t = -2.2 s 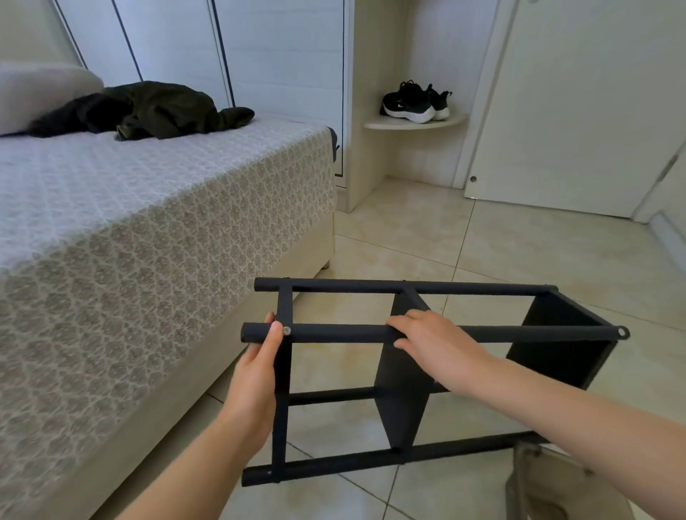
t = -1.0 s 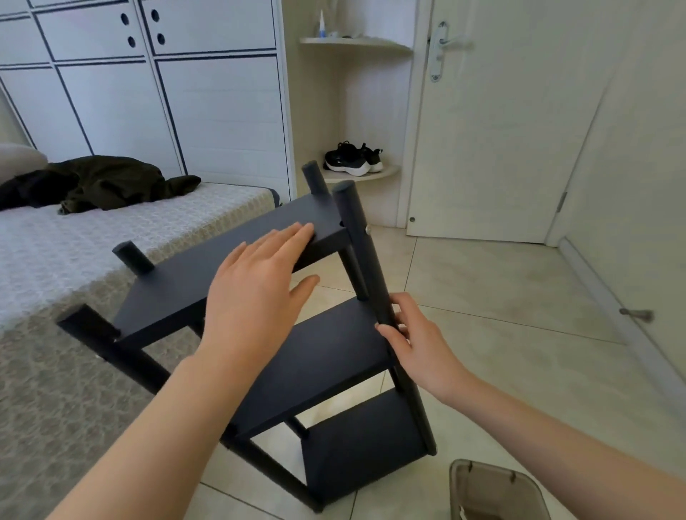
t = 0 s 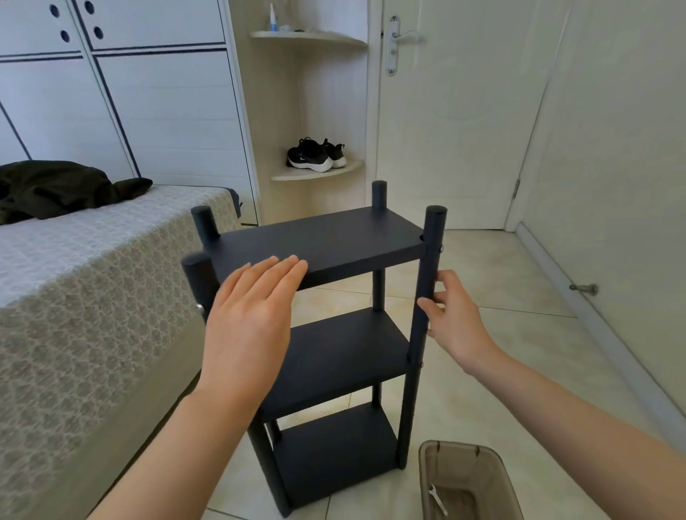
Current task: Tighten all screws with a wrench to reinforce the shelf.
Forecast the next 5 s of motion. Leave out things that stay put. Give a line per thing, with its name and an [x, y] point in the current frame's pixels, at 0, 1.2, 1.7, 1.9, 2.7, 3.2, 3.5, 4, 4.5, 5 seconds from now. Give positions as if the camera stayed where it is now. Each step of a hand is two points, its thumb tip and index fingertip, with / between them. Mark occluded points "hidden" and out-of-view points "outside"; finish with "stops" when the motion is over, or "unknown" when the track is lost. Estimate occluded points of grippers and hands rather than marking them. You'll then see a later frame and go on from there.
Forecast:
black three-tier shelf: [334, 356] [337, 359] [363, 347] [374, 351] [373, 367] [369, 376] [371, 373] [372, 372] [374, 379] [384, 384]
left hand: [271, 302]/[293, 263] [274, 356]/[269, 334] [360, 381]/[354, 349] [395, 392]/[394, 369] [411, 415]/[416, 399] [411, 375]/[407, 345] [407, 359]/[402, 326] [404, 344]/[394, 307] [415, 344]/[402, 312] [422, 348]/[408, 315]
right hand: [421, 294]/[425, 277] [374, 261]/[373, 260] [421, 245]/[413, 245] [438, 266]/[426, 259] [410, 360]/[404, 328] [410, 302]/[409, 268] [407, 303]/[408, 253] [438, 328]/[432, 313] [465, 502]/[470, 503] outside

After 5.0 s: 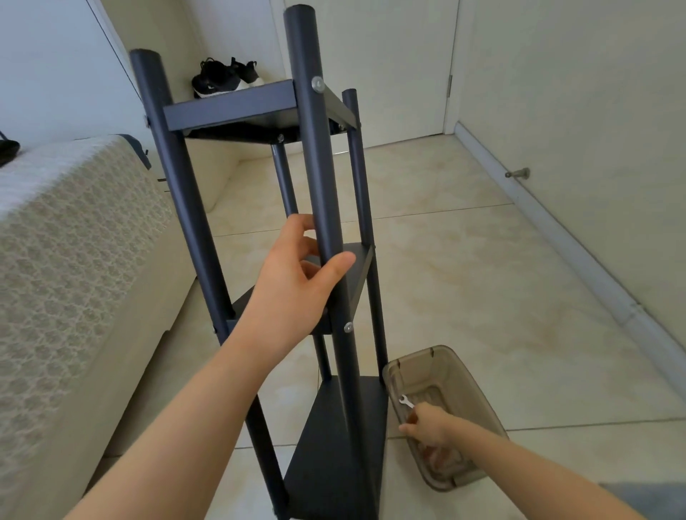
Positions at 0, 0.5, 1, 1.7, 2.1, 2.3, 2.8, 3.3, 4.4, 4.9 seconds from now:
black three-tier shelf: [316, 292] [318, 292] [329, 288] [330, 286] [332, 288] [332, 289] [325, 291] [288, 294] [278, 287] [272, 294]
small silver wrench: [411, 405] [411, 405] [407, 387] [405, 385] [403, 382] [402, 382] [398, 374] [389, 359] [262, 161] [254, 149]
left hand: [348, 248]/[327, 217] [353, 247]/[334, 219] [356, 246]/[338, 222] [354, 248]/[338, 226] [354, 254]/[340, 233] [355, 254]/[343, 231] [348, 254]/[332, 230] [302, 244]/[284, 225] [255, 247]/[235, 219] [239, 241]/[226, 224]
right hand: [399, 425]/[410, 423] [412, 401]/[416, 408] [415, 411]/[411, 408] [420, 410]/[412, 413] [418, 410]/[411, 414] [417, 411]/[409, 415] [418, 413]/[413, 416] [414, 353]/[421, 367] [292, 200]/[277, 200] [274, 167]/[259, 177]

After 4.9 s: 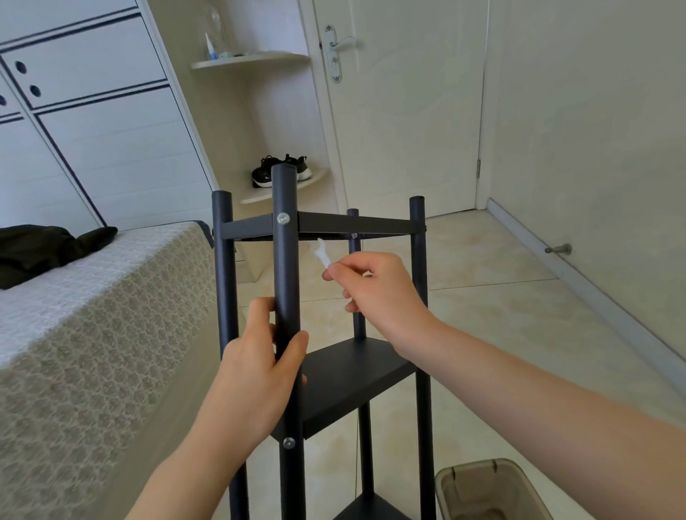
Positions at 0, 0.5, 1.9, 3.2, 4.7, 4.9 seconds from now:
black three-tier shelf: [330, 382] [328, 373] [322, 378] [318, 378] stops
small silver wrench: [326, 258] [305, 247] [286, 246] [289, 250] hidden [289, 251]
left hand: [302, 329]/[294, 316] [305, 326]/[289, 309] [292, 333]/[273, 316] [287, 337]/[270, 310] [293, 339]/[275, 317] [294, 338]/[274, 317]
right hand: [334, 264]/[321, 272] [305, 257]/[299, 262] [284, 252]/[276, 271] [283, 262]/[279, 284] [278, 253]/[270, 273] [285, 263]/[290, 292]

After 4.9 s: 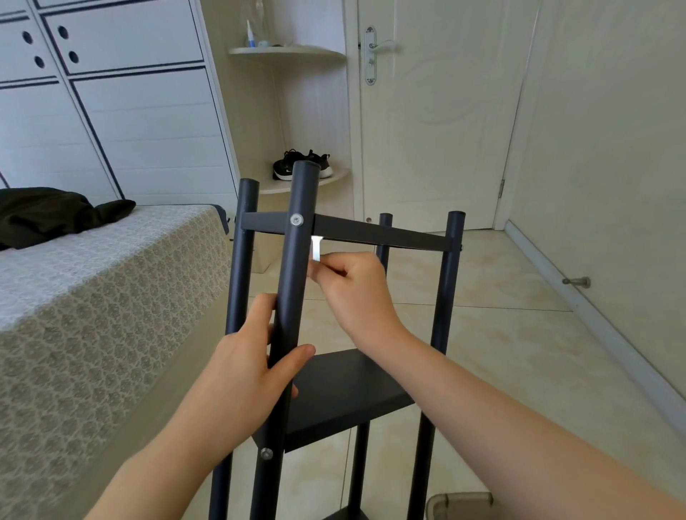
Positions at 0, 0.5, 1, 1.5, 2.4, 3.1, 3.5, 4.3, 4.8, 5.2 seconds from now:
black three-tier shelf: [332, 395] [345, 393] [345, 393] [340, 392] [341, 392] [321, 385] [297, 383] [305, 410] [307, 407] [303, 421]
small silver wrench: [316, 250] [330, 247] [323, 246] [370, 266] [440, 297] [429, 298] [410, 290] [393, 301] [389, 303] [365, 297]
left hand: [310, 342]/[293, 318] [316, 343]/[301, 315] [319, 343]/[306, 311] [316, 342]/[303, 309] [305, 327]/[285, 318] [261, 323]/[240, 292] [221, 317]/[206, 300] [205, 338]/[195, 327] [208, 332]/[193, 312] [364, 380]/[354, 339]
right hand: [309, 261]/[312, 293] [321, 262]/[326, 289] [316, 253]/[308, 274] [308, 249]/[298, 264] [433, 304]/[424, 313] [414, 313]/[413, 313] [397, 309]/[392, 314] [382, 320]/[372, 326] [381, 323]/[369, 327] [358, 317]/[341, 318]

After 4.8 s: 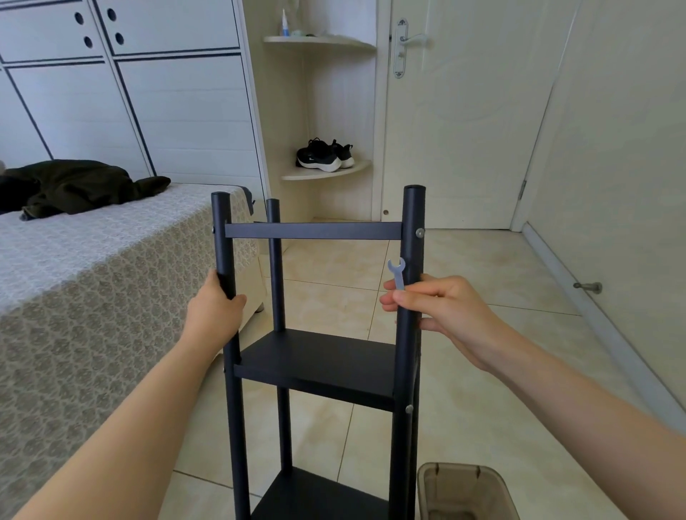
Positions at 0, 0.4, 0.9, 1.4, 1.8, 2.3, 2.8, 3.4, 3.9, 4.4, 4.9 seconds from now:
black three-tier shelf: [322, 362] [320, 366] [339, 364] [376, 370] [367, 368] [382, 385] [382, 388] [382, 394] [380, 394] [382, 393] [386, 397]
small silver wrench: [399, 278] [379, 270] [386, 246] [379, 234] [379, 231] [379, 245] [374, 235] [362, 236] [351, 237] [360, 243] [371, 238]
left hand: [240, 295]/[227, 278] [372, 341]/[366, 309] [376, 319]/[378, 319] [370, 302]/[374, 312] [344, 280]/[349, 283] [352, 284]/[362, 285] [345, 288]/[358, 289] [348, 295]/[361, 298] [347, 300]/[360, 300] [351, 299]/[364, 301] [356, 303]/[367, 303]
right hand: [391, 294]/[380, 297] [372, 286]/[357, 285] [377, 261]/[364, 258] [369, 250]/[351, 246] [375, 246]/[355, 252] [380, 256]/[364, 271] [374, 244]/[358, 257] [357, 240]/[353, 269] [344, 240]/[336, 261] [356, 254]/[354, 282] [363, 242]/[367, 275]

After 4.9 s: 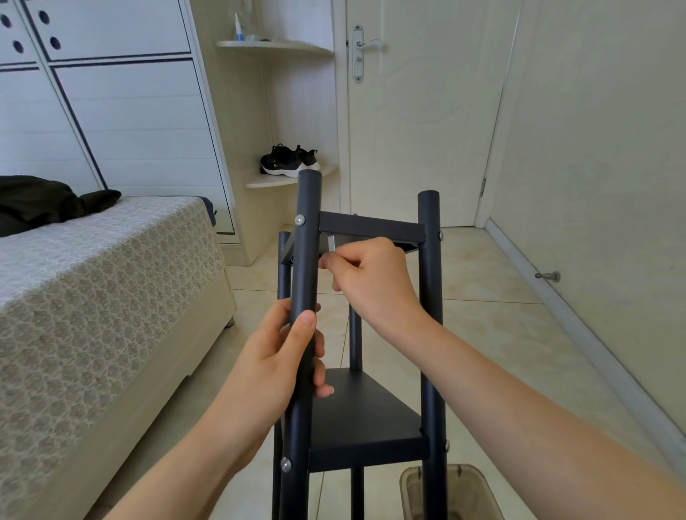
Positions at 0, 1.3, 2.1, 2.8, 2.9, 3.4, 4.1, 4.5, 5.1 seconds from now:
black three-tier shelf: [354, 415] [355, 412] [355, 411] [351, 410] [350, 409] [346, 407] [346, 405] [337, 370] [318, 372]
small silver wrench: [331, 244] [338, 250] [327, 245] [324, 243] [330, 243] [377, 257] [415, 253] [408, 237] [389, 237]
left hand: [315, 317]/[330, 314] [316, 314]/[330, 311] [318, 316]/[332, 311] [317, 314]/[331, 308] [316, 313]/[329, 306] [307, 308]/[320, 301] [300, 303]/[311, 299] [286, 295]/[298, 291] [257, 287]/[262, 277]
right hand: [323, 250]/[330, 284] [337, 257]/[333, 283] [321, 248]/[320, 281] [318, 246]/[314, 273] [325, 248]/[323, 277] [375, 271]/[375, 299] [402, 270]/[389, 277] [394, 254]/[381, 259] [378, 258]/[363, 263]

